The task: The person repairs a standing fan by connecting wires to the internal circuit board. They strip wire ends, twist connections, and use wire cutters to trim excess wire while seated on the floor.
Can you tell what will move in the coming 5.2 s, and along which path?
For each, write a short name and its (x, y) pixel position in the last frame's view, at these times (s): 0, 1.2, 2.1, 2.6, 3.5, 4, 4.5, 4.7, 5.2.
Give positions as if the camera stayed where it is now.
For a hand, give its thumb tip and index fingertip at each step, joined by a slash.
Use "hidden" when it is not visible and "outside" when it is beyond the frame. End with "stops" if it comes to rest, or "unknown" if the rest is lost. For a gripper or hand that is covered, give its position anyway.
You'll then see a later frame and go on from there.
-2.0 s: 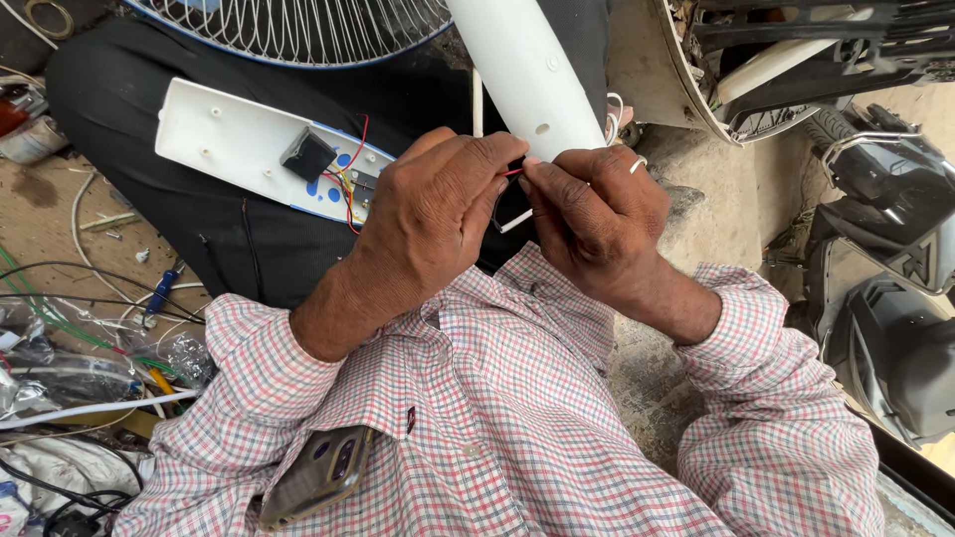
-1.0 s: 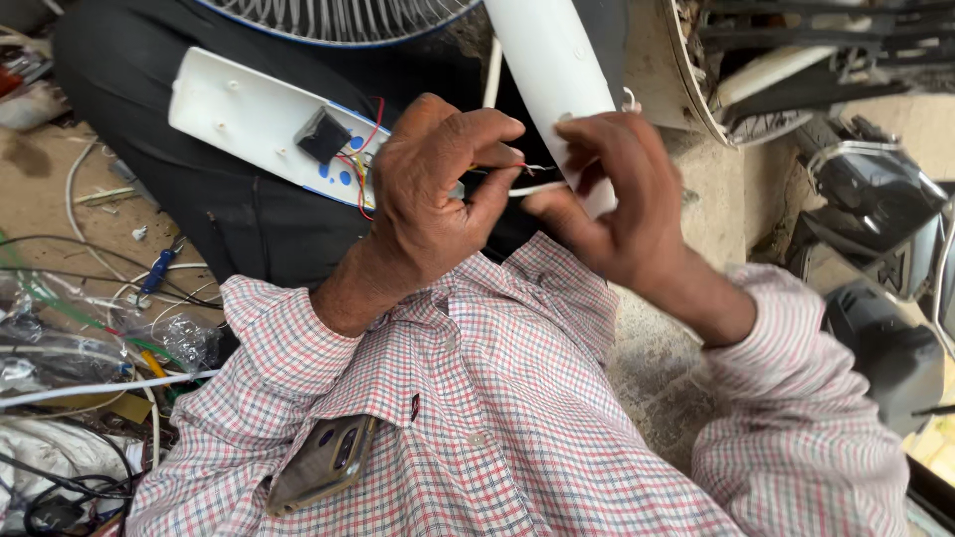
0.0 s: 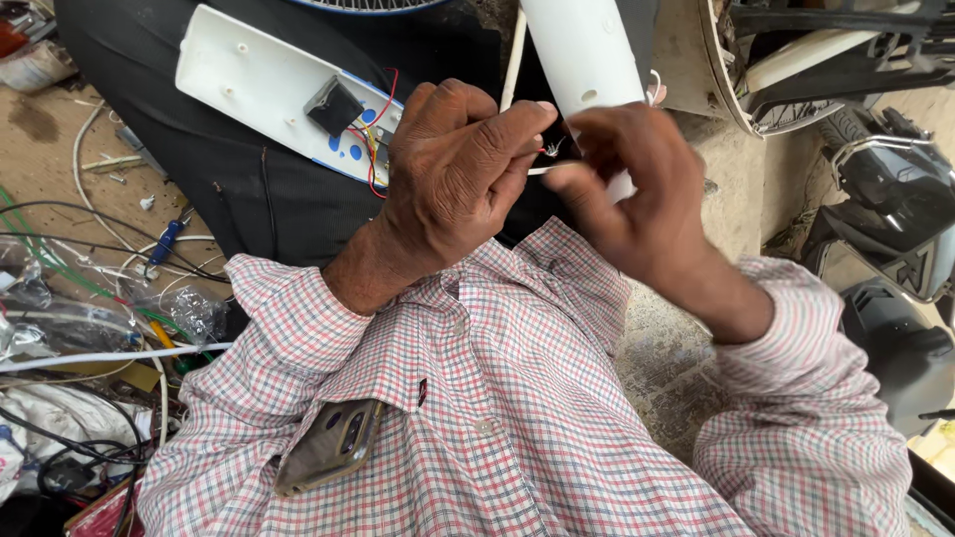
black capacitor with red lead: (334, 107) (334, 107) (336, 110) (335, 119) (332, 135) (343, 140) (336, 140) (338, 118) (346, 112)
white cable with red, yellow and grey wires: (509, 90) (510, 96) (491, 111) (491, 111) (491, 111) (491, 111) (491, 111) (491, 111) (523, 72)
left hand: (541, 141)/(547, 106) (530, 152)/(552, 125) (364, 185)/(357, 182) (378, 131)/(357, 101) (312, 143)/(321, 140) (414, 216)/(428, 199) (414, 209)/(409, 207) (353, 152)/(347, 136) (415, 130)/(375, 91)
right hand: (560, 174)/(580, 133) (553, 140)/(547, 175) (454, 260)/(450, 237) (399, 191)/(391, 152) (430, 235)/(424, 209) (440, 235)/(438, 212) (489, 221)/(499, 216) (518, 160)/(522, 139) (499, 125)/(503, 117)

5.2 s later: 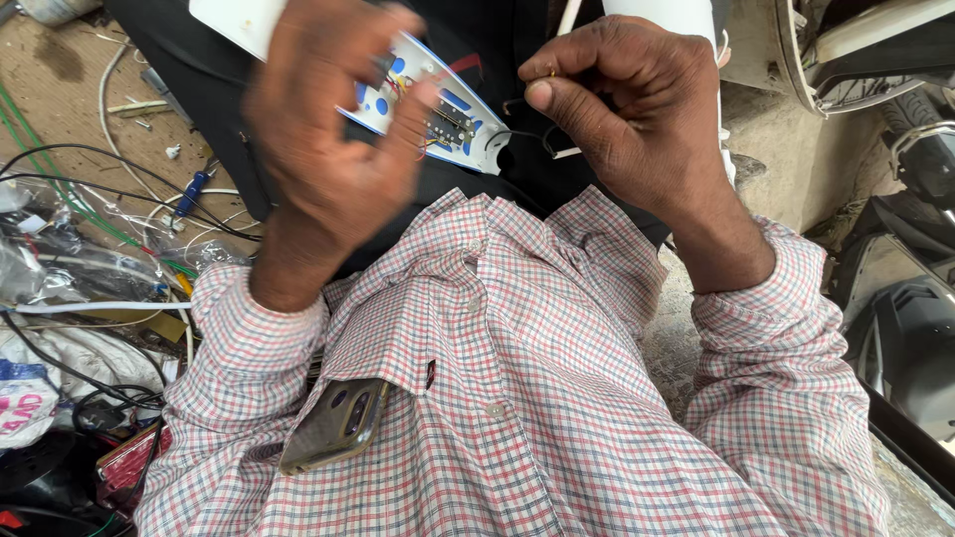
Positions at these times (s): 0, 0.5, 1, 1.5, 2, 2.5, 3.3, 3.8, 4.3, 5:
black capacitor with red lead: (364, 59) (372, 51) (372, 51) (372, 51) (372, 51) (366, 72) (358, 102) (348, 93) (354, 74) (359, 68)
white cable with red, yellow and grey wires: (567, 22) (550, 59) (567, 56) (565, 52) (520, 66) (520, 66) (520, 66) (520, 66) (528, 64) (564, 67)
left hand: (440, 85)/(396, 36) (481, 137)/(479, 104) (410, 121)/(402, 92) (467, 157)/(453, 151) (329, 84)/(345, 59) unknown
right hand: (534, 84)/(539, 74) (586, 77)/(587, 75) (602, 77)/(617, 86) (613, 73)/(618, 73) (525, 177)/(540, 163) (453, 245)/(440, 208) (396, 168)/(392, 129) (480, 245)/(471, 213) (551, 133)/(561, 111) (604, 93)/(621, 107)

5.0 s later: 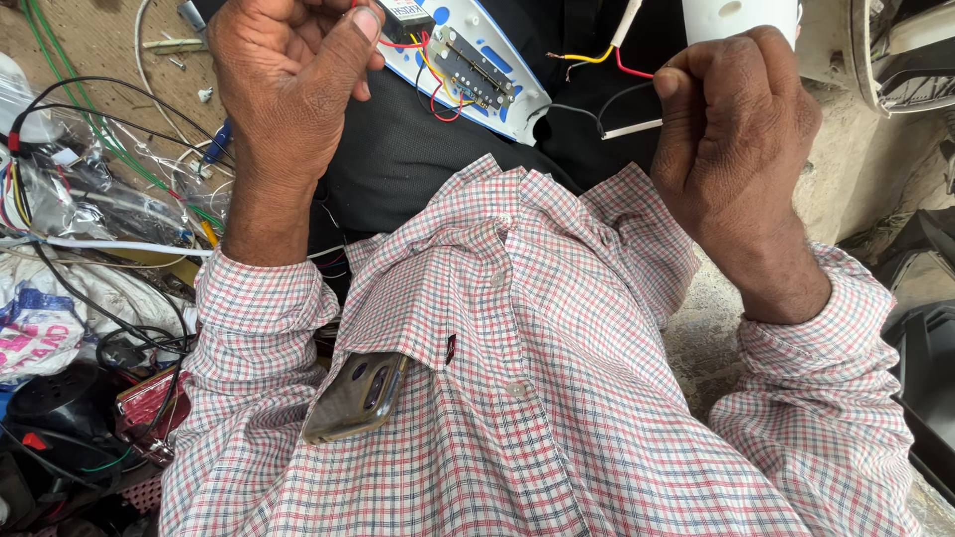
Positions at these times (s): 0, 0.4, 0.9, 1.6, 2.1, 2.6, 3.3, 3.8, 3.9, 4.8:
white cable with red, yellow and grey wires: (622, 30) (623, 22) (618, 20) (607, 22) (591, 9) stops
left hand: (368, 9)/(364, 1) (404, 4)/outside (405, 29)/outside (370, 18)/outside (370, 35)/(381, 28) (385, 33)/(391, 14) (421, 85)/(435, 34) (435, 107)/(441, 99) (420, 92)/(417, 80) (403, 45)/(396, 34)
right hand: (666, 61)/(683, 78) (668, 67)/(679, 87) (659, 59)/(675, 80) (644, 74)/(666, 90) (515, 146)/(513, 88) (527, 172)/(527, 140) (483, 149)/(502, 131) (494, 137)/(501, 137) (491, 139)/(499, 140) (600, 107)/(639, 64)

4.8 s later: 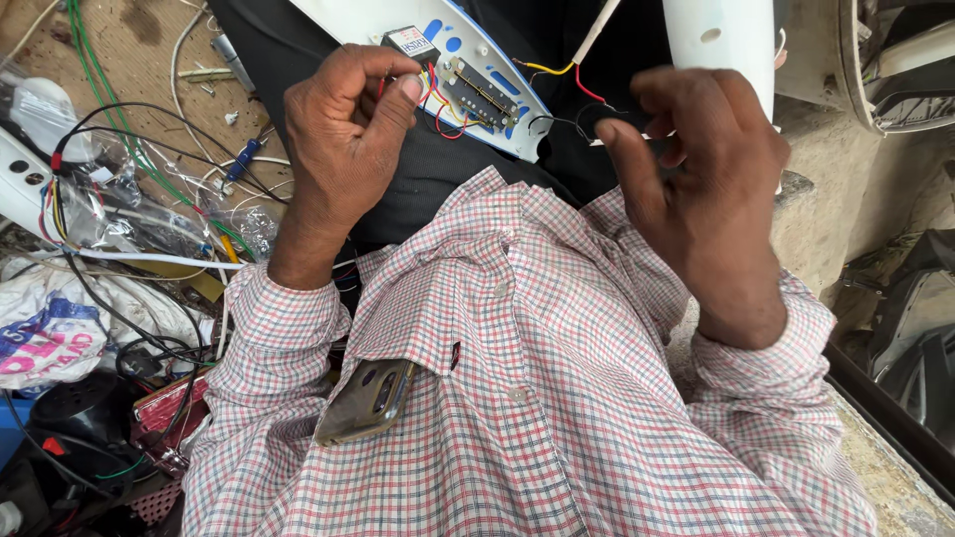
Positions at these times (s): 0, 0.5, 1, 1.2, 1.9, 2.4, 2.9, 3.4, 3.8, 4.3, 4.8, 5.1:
black capacitor with red lead: (410, 46) (410, 43) (409, 44) (409, 46) (401, 30) hidden hidden hidden (436, 12) (416, 27) (393, 44) (400, 48)
white cable with red, yellow and grey wires: (585, 46) (593, 46) (591, 45) (585, 45) (568, 31) (596, 5) (570, 20) (580, 34) (585, 27) (576, 32) (584, 36) (576, 31)
left hand: (416, 77)/(409, 67) (407, 72)/(403, 61) (391, 63)/(392, 52) (389, 62)/(393, 50) (497, 64)/(499, 46) (566, 63)/(553, 45) (552, 51)/(543, 44) (479, 17)/(482, 14) (533, 54)/(534, 43) (485, 21)/(494, 19) (360, 48)/(352, 28) (494, 119)/(489, 103)
right hand: (596, 132)/(632, 94) (610, 104)/(615, 108) (611, 97)/(615, 99) (587, 101)/(604, 81) (577, 43)/(579, 40) (567, 46)/(582, 47) (597, 44)/(596, 29) (629, 12)/(625, 18) (650, 19)/(635, 32) (581, 97)/(583, 98) (599, 92)/(598, 87) (584, 98)/(584, 100)

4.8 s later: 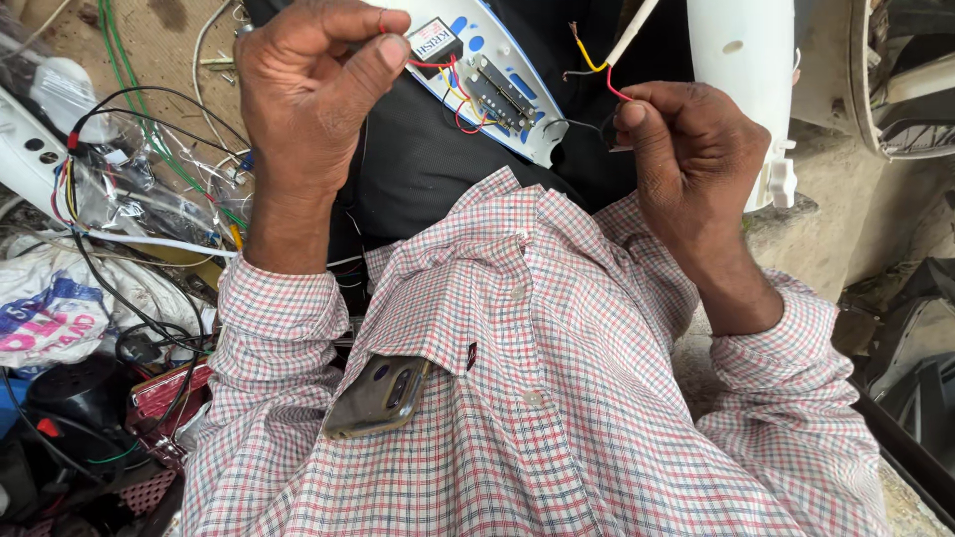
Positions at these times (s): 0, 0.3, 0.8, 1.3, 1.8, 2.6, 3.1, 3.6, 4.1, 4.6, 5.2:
black capacitor with red lead: (433, 43) (440, 47) (481, 19) (442, 37) (449, 28) stops
white cable with red, yellow and grey wires: (619, 48) (612, 42) (602, 47) (609, 39) (607, 40) (607, 40) (663, 40) (655, 51) (657, 49) (664, 42) (668, 19)
left hand: (399, 45)/(393, 25) (525, 124)/(522, 108) (590, 92)/(591, 75) (417, 42)/(420, 20) (489, 99)/(480, 31) (538, 132)/(532, 127) (577, 130)/(587, 113) (634, 123)/(634, 110) (638, 69)/(609, 31) (658, 88)/(644, 50) (664, 78)/(647, 36)
right hand: (630, 104)/(628, 99) (614, 109)/(614, 111) (604, 116)/(610, 114) (621, 103)/(622, 99) (624, 101)/(645, 74) (544, 77)/(547, 44) (628, 88)/(653, 71) (655, 116)/(664, 112) (659, 115)/(664, 98) (663, 106)/(686, 96) (678, 96)/(714, 69)

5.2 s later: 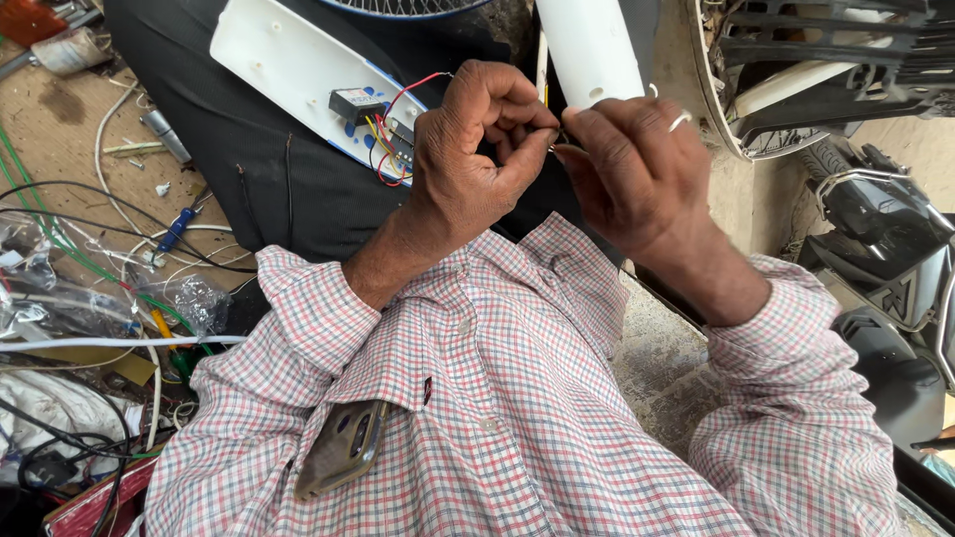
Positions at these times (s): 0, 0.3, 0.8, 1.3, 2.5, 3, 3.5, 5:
white cable with red, yellow and grey wires: (542, 84) (541, 88) (536, 87) (534, 85) (516, 109) (522, 106) (528, 26) (505, 73)
left hand: (549, 128)/(527, 98) (550, 134)/(537, 112) (536, 128)/(530, 111) (525, 130)/(521, 105) (409, 96)/(400, 84) (417, 112)/(408, 113) (431, 96)/(425, 91) (477, 104)/(468, 105)
right hand: (563, 141)/(585, 118) (581, 140)/(588, 136) (557, 127)/(555, 120) (546, 127)/(554, 118) (494, 172)/(496, 150) (538, 81)/(537, 78) (477, 114)/(480, 106) (490, 86)/(503, 110)

